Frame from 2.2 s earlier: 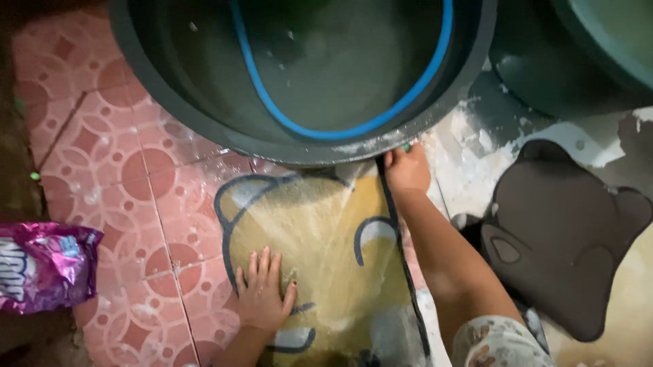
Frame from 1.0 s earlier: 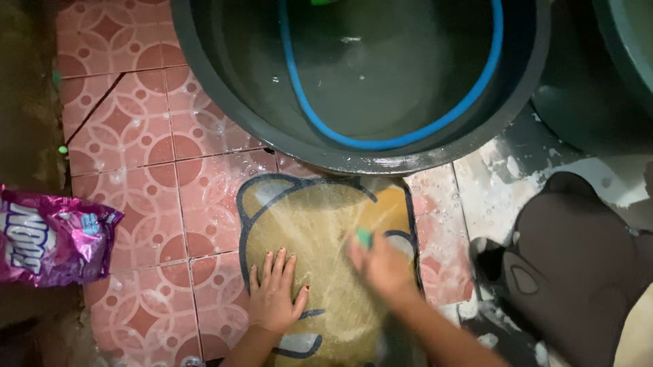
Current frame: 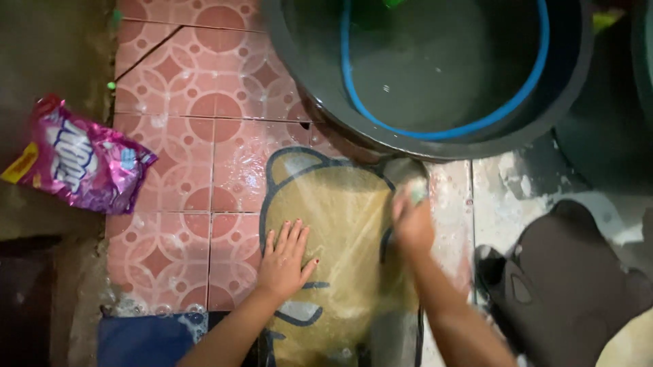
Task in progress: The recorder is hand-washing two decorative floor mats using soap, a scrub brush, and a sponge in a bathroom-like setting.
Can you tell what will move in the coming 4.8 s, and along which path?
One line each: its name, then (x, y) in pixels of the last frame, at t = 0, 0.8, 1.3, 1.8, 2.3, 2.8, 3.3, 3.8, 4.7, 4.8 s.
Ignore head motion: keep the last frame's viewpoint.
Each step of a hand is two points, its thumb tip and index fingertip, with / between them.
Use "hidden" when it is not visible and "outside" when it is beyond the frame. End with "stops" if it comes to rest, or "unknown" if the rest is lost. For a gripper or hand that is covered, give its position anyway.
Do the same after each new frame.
green scrub brush with yellow bristles: (416, 196) (302, 195) (275, 191) (322, 300) (295, 179) (308, 250) (425, 252) (412, 295) (423, 246) (406, 225)
left hand: (315, 262)/(305, 228) (284, 284)/(256, 249) (266, 280)/(258, 253) (263, 278)/(258, 253) (265, 281)/(261, 256) (266, 276)/(260, 252) (267, 276)/(262, 252) (292, 201)/(262, 189) (254, 261)/(248, 257) (245, 288)/(244, 284)
right hand: (400, 200)/(411, 202) (290, 200)/(302, 200) (261, 204)/(258, 186) (313, 317)/(306, 302) (284, 195)/(282, 175) (307, 250)/(309, 247) (412, 254)/(433, 235) (395, 304)/(422, 305) (422, 262)/(435, 242) (414, 243)/(418, 220)

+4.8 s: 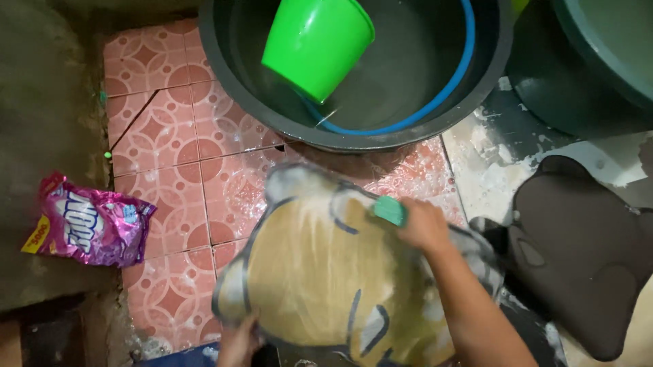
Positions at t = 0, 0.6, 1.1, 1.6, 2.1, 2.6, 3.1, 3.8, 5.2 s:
yellow cartoon floor mat with grey backing: (352, 280) (329, 266) (329, 266) (329, 266) (329, 266) (329, 266) (329, 266) (329, 266) (345, 277)
green scrub brush with yellow bristles: (390, 212) (281, 276) (432, 189) (383, 207) (277, 259) (335, 212) (416, 163) (420, 169) (410, 259)
left hand: (258, 308)/(258, 305) (267, 330)/(270, 318) (306, 309)/(286, 281) (307, 308)/(287, 279) (303, 308)/(284, 280) (304, 309)/(283, 279) (303, 310)/(282, 280) (303, 310)/(283, 281) (311, 300)/(327, 276)
right hand: (402, 227)/(401, 205) (283, 296)/(283, 262) (416, 200)/(422, 179) (370, 219)/(382, 227) (289, 268)/(286, 255) (326, 214)/(330, 220) (399, 165)/(407, 164) (408, 179)/(419, 159) (415, 250)/(411, 250)

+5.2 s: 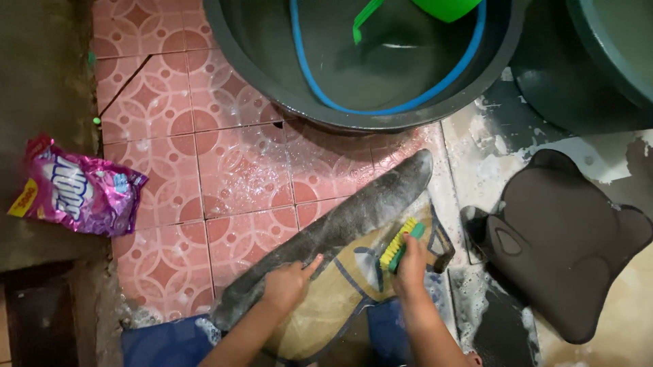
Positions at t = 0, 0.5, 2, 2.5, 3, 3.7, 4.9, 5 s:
yellow cartoon floor mat with grey backing: (337, 260) (341, 257) (341, 228) (338, 238) (341, 228) stops
green scrub brush with yellow bristles: (402, 245) (412, 239) (494, 231) (421, 226) (390, 203) (435, 167) (389, 248) (455, 205)
left hand: (303, 280)/(320, 257) (304, 279)/(320, 263) (249, 306)/(264, 286) (314, 288)/(308, 264) (300, 275)/(286, 247) stops
right hand: (407, 236)/(403, 235) (423, 230)/(413, 228) (519, 222)/(501, 204) (409, 228)/(434, 234) (379, 211)/(384, 219) (420, 167)/(426, 184) (382, 263)/(393, 257) (442, 203)/(458, 212)

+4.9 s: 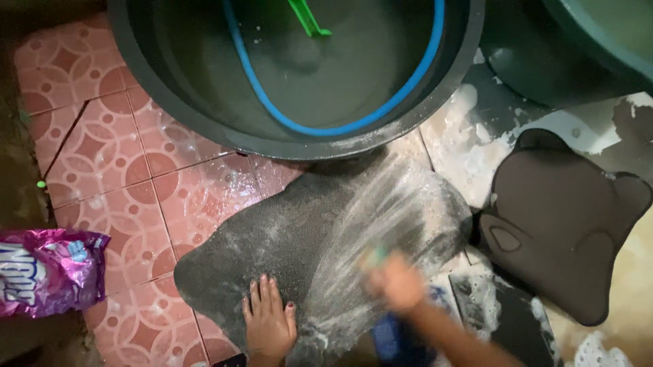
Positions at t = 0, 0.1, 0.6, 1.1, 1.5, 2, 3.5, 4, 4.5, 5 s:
green scrub brush with yellow bristles: (379, 258) (438, 203) (317, 267) (303, 259) (406, 152) (384, 233) (424, 164) (355, 251) (345, 305) (284, 192)
left hand: (290, 307)/(270, 282) (289, 308)/(269, 283) (288, 309)/(269, 282) (292, 310)/(271, 282) (290, 309)/(269, 283) (289, 310)/(270, 284) (293, 314)/(273, 286) (294, 318)/(273, 290) (279, 307)/(249, 276) (254, 313)/(219, 290)
right hand: (375, 275)/(384, 266) (424, 204)/(442, 210) (319, 291)/(303, 276) (302, 270)/(309, 257) (389, 151)/(394, 145) (378, 247)/(385, 243) (399, 171)/(414, 166) (343, 263)/(366, 246) (340, 321)/(334, 294) (276, 212)/(274, 191)

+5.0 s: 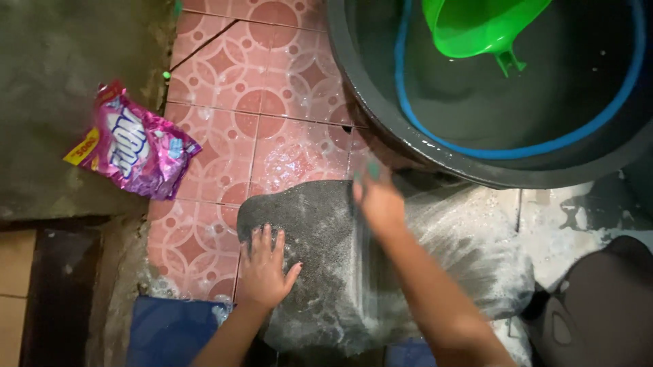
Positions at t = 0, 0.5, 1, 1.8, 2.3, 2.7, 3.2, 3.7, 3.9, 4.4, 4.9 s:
green scrub brush with yellow bristles: (372, 173) (406, 185) (379, 312) (340, 269) (364, 300) (266, 197) (314, 266) (322, 305) (305, 290) (328, 266) (318, 167)
left hand: (299, 265)/(280, 230) (297, 264)/(279, 230) (277, 254)/(250, 219) (267, 251)/(242, 221) (266, 249)/(242, 220) (264, 251)/(242, 223) (253, 246)/(233, 223) (242, 241)/(222, 223) (244, 244)/(225, 226) (256, 243)/(239, 225) (270, 248)/(243, 220)
right hand: (356, 187)/(364, 168) (390, 194)/(399, 172) (373, 333)/(364, 307) (333, 287)/(326, 263) (359, 320)/(350, 297) (258, 211)/(255, 188) (309, 287)/(300, 264) (317, 322)/(304, 294) (308, 310)/(291, 285) (319, 283)/(314, 255) (309, 180)/(313, 156)

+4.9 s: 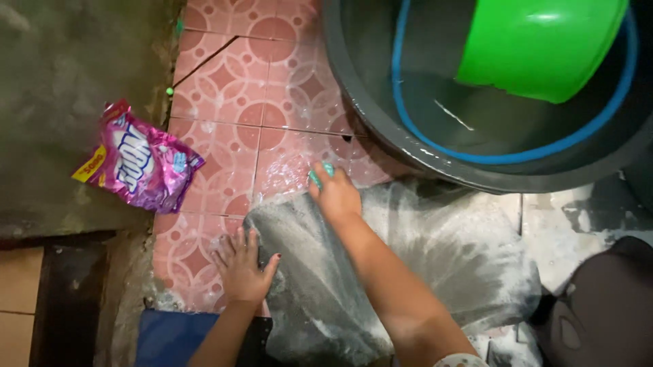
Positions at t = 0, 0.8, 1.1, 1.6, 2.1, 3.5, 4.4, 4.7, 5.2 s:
green scrub brush with yellow bristles: (322, 175) (360, 196) (371, 289) (361, 275) (288, 183) (402, 187) (437, 244) (409, 253) (370, 247)
left hand: (278, 255)/(251, 228) (277, 253)/(251, 227) (280, 252)/(252, 226) (278, 254)/(252, 228) (280, 253)/(253, 227) (277, 249)/(252, 222) (345, 275)/(338, 239) stops
right hand: (315, 188)/(318, 164) (349, 212)/(351, 190) (366, 309)/(360, 283) (352, 290)/(347, 263) (282, 200)/(283, 179) (388, 195)/(398, 174) (428, 243)/(429, 252) (396, 273)/(393, 256) (357, 256)/(370, 245)

